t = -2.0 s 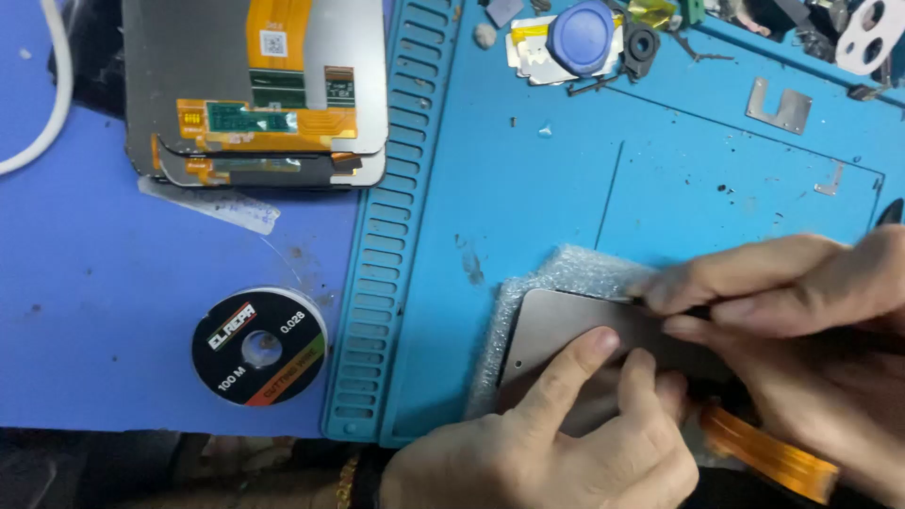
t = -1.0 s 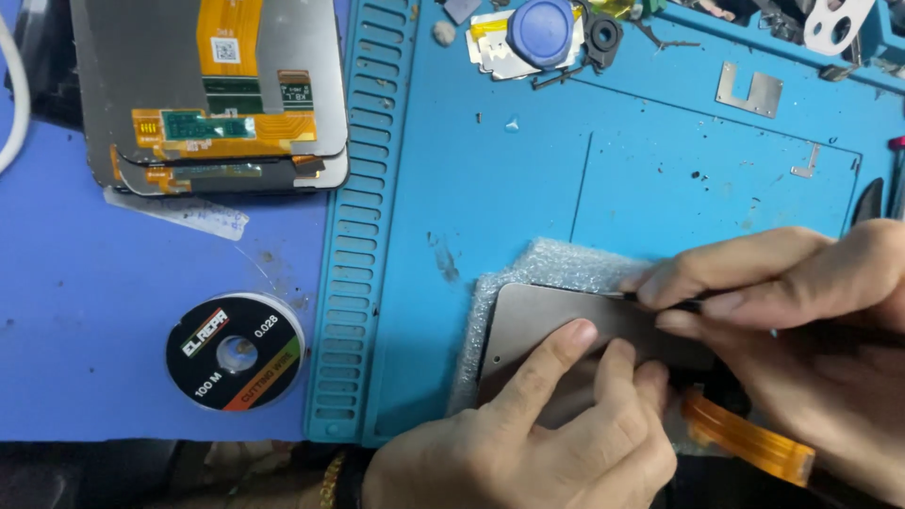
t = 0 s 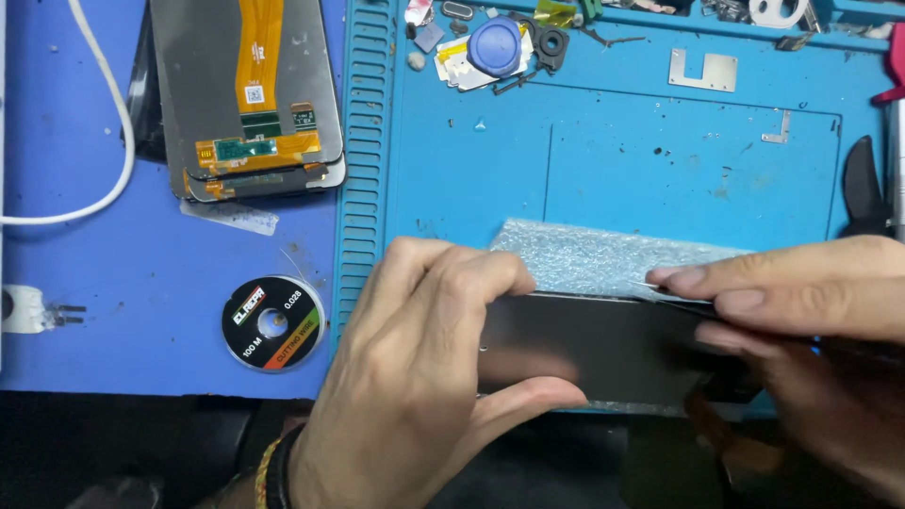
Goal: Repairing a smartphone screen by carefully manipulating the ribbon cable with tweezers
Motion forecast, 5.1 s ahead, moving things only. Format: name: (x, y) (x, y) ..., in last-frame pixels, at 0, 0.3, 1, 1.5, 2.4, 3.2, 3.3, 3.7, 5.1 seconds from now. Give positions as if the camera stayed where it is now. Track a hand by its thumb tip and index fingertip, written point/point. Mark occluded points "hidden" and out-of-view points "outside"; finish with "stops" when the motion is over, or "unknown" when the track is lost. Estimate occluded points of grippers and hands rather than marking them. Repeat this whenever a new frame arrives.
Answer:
grey phone display panel with orange ribbon cable: (601, 351) (573, 340) (576, 344) (570, 344) (582, 344) (582, 339) (576, 339) stops
black tweezers: (785, 328) (777, 329) (760, 332) (762, 328) (819, 330) (790, 330) (781, 324) (759, 326) (749, 327)
left hand: (586, 389)/(519, 281) (580, 399)/(533, 216) (569, 404)/(532, 290) (561, 392)/(525, 294) (567, 396)/(531, 291) (565, 387)/(529, 288) (561, 388)/(525, 291) stops
right hand: (723, 331)/(729, 305) (731, 311)/(715, 295) (694, 409)/(699, 310) (756, 355)/(716, 316) (768, 313)/(723, 283) (768, 337)/(733, 301) (738, 323)/(709, 295) (700, 366)/(648, 284) (684, 357)/(644, 292)

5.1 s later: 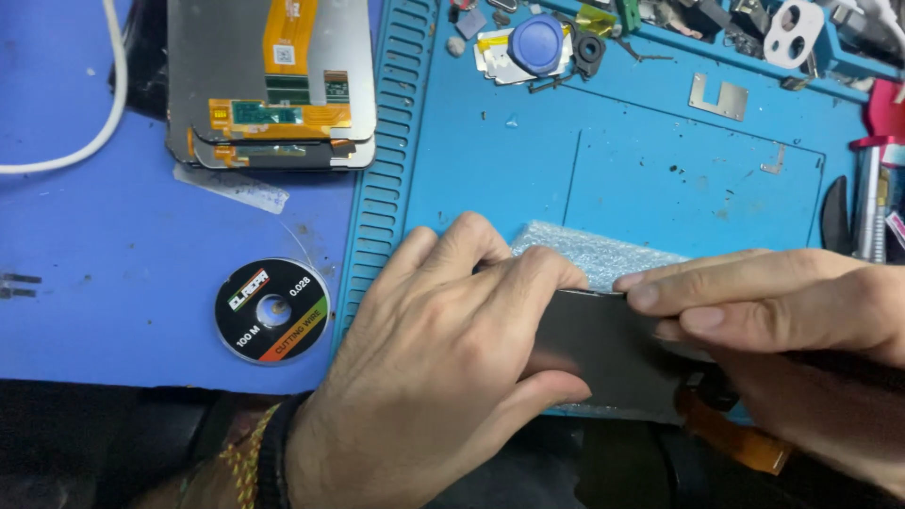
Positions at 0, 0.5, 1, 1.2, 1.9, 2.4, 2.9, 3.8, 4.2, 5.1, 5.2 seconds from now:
black tweezers: (764, 342) (758, 334) (805, 342) (811, 348) (822, 341) (810, 335) (791, 342) (802, 351) (838, 352) (856, 356) (836, 349)
right hand: (695, 367)/(664, 303) (680, 383)/(690, 307) (756, 327)/(748, 312) (762, 327)/(716, 309) (771, 315)/(733, 310) (761, 392)/(752, 308) (749, 364)/(704, 312) (764, 333)/(692, 306) (802, 328)/(740, 303) (815, 327)/(783, 328) (810, 379)/(759, 322)

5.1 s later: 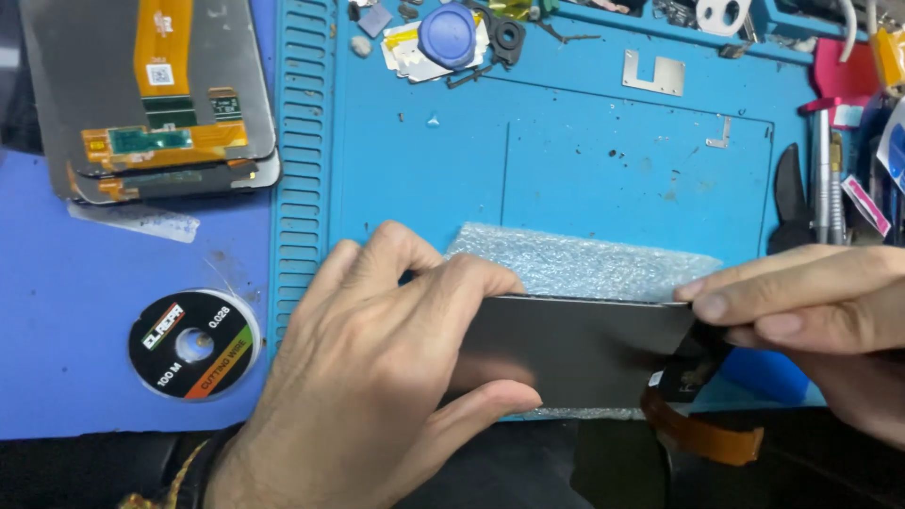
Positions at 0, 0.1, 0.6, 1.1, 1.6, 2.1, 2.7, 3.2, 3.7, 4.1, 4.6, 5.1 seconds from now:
black tweezers: (806, 339) (780, 336) (816, 314) (809, 318) (796, 325) (776, 314) (765, 310) (799, 314) (794, 317) (767, 312) (795, 315) (771, 324)
left hand: (531, 403)/(497, 303) (535, 402)/(494, 304) (537, 396)/(499, 293) (540, 387)/(503, 283) (532, 391)/(503, 295) (531, 399)/(503, 294) (522, 397)/(495, 295) (533, 399)/(501, 299) stops
right hand: (765, 311)/(733, 315) (759, 368)/(702, 313) (777, 318)/(756, 279) (804, 333)/(818, 312) (770, 354)/(775, 293) (738, 322)/(723, 287) (762, 315)/(745, 275) (770, 314)/(755, 280) (767, 318)/(730, 284) (753, 318)/(704, 295) (784, 317)/(738, 292) (749, 332)/(706, 290)

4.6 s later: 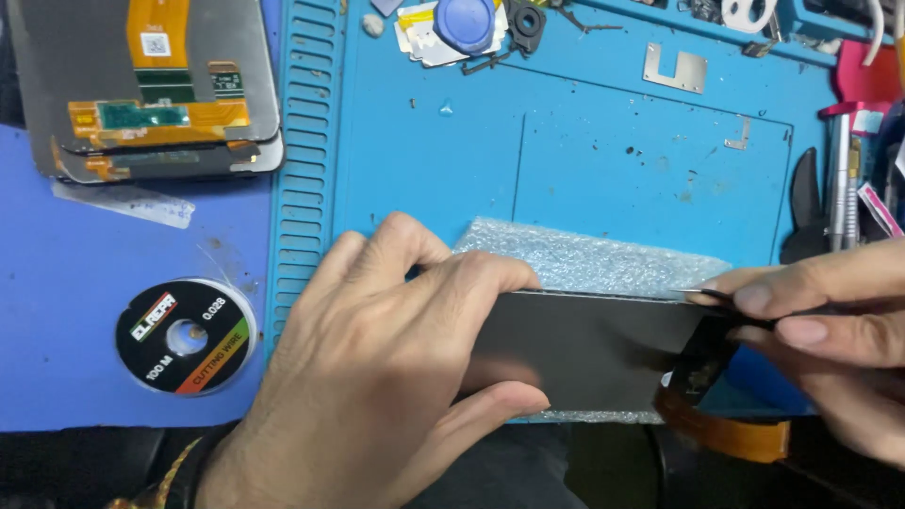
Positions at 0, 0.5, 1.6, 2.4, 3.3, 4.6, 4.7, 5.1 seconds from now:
grey phone display panel with orange ribbon cable: (563, 353) (567, 355) (550, 355) (549, 359) (550, 357) (544, 356) (548, 358) (540, 358)
black tweezers: (806, 327) (787, 335) (773, 330) (742, 326) (753, 322) (719, 324) (741, 321) (717, 314)
right hand: (795, 329)/(748, 301) (763, 343)/(722, 298) (746, 336)/(706, 295) (734, 331)/(720, 297) (720, 322)/(712, 302) (719, 348)/(700, 298) (706, 326)/(694, 300) (706, 330)/(683, 284)

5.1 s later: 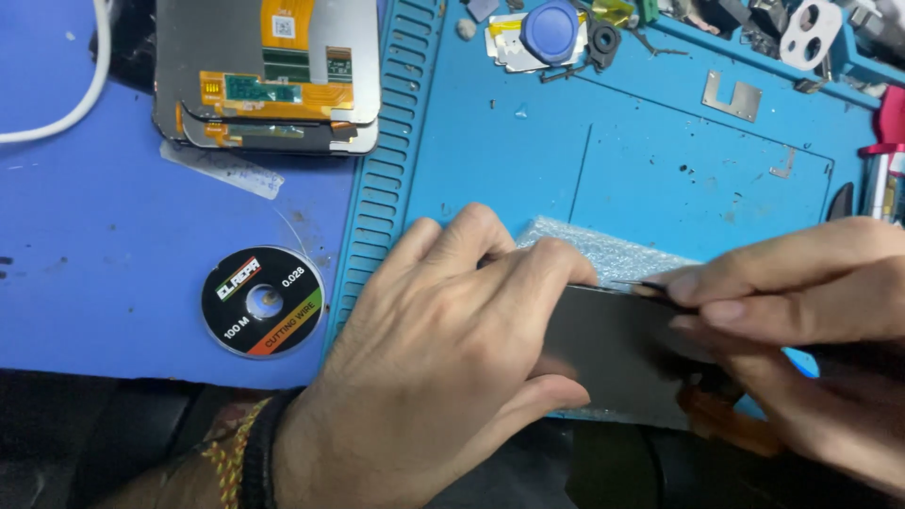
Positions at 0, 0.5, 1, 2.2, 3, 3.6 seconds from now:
black tweezers: (764, 325) (771, 327) (770, 320) (735, 314) (720, 310) (728, 314)
left hand: (576, 406)/(572, 292) (584, 411)/(577, 289) (575, 414)/(593, 173) (577, 413)/(594, 168) (579, 404)/(594, 159) (586, 412)/(596, 159)
right hand: (752, 339)/(731, 294) (740, 339)/(719, 310) (726, 326)/(698, 294) (722, 321)/(713, 309) (670, 317)/(649, 292) (684, 336)/(671, 314)

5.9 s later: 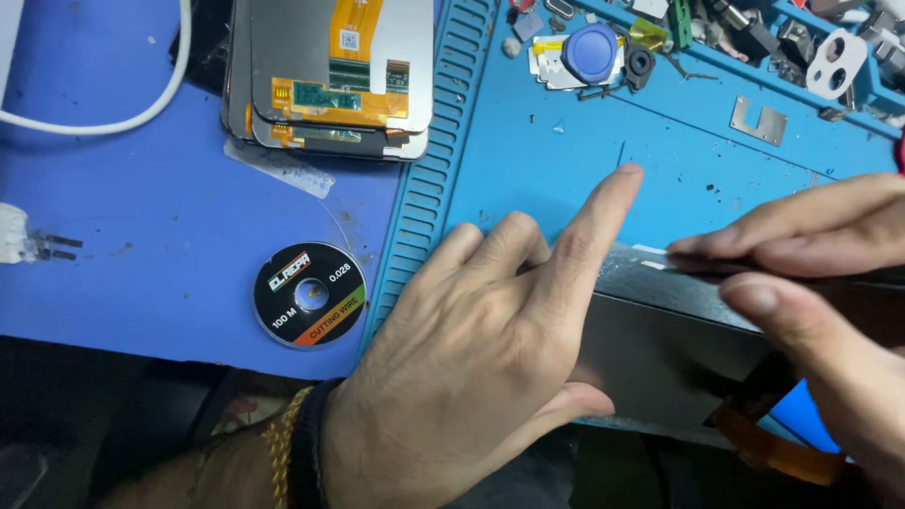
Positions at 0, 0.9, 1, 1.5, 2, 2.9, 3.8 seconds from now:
grey phone display panel with orange ribbon cable: (625, 359) (624, 366) (623, 364) (622, 363) (623, 364) (621, 370) (658, 373)
black tweezers: (785, 271) (755, 271) (761, 268) (756, 271) (778, 281) (752, 275) (863, 334)
left hand: (605, 418)/(630, 173) (611, 426)/(625, 171) (611, 430)/(625, 171) (614, 423)/(628, 171) (611, 425)/(624, 174) (609, 429)/(628, 177) (624, 421)/(627, 295)
right hand: (745, 282)/(776, 263) (675, 288)/(708, 272) (683, 282)/(720, 266) (675, 286)/(712, 270) (740, 267)/(716, 263) (664, 291)/(709, 276) (863, 345)/(879, 299)

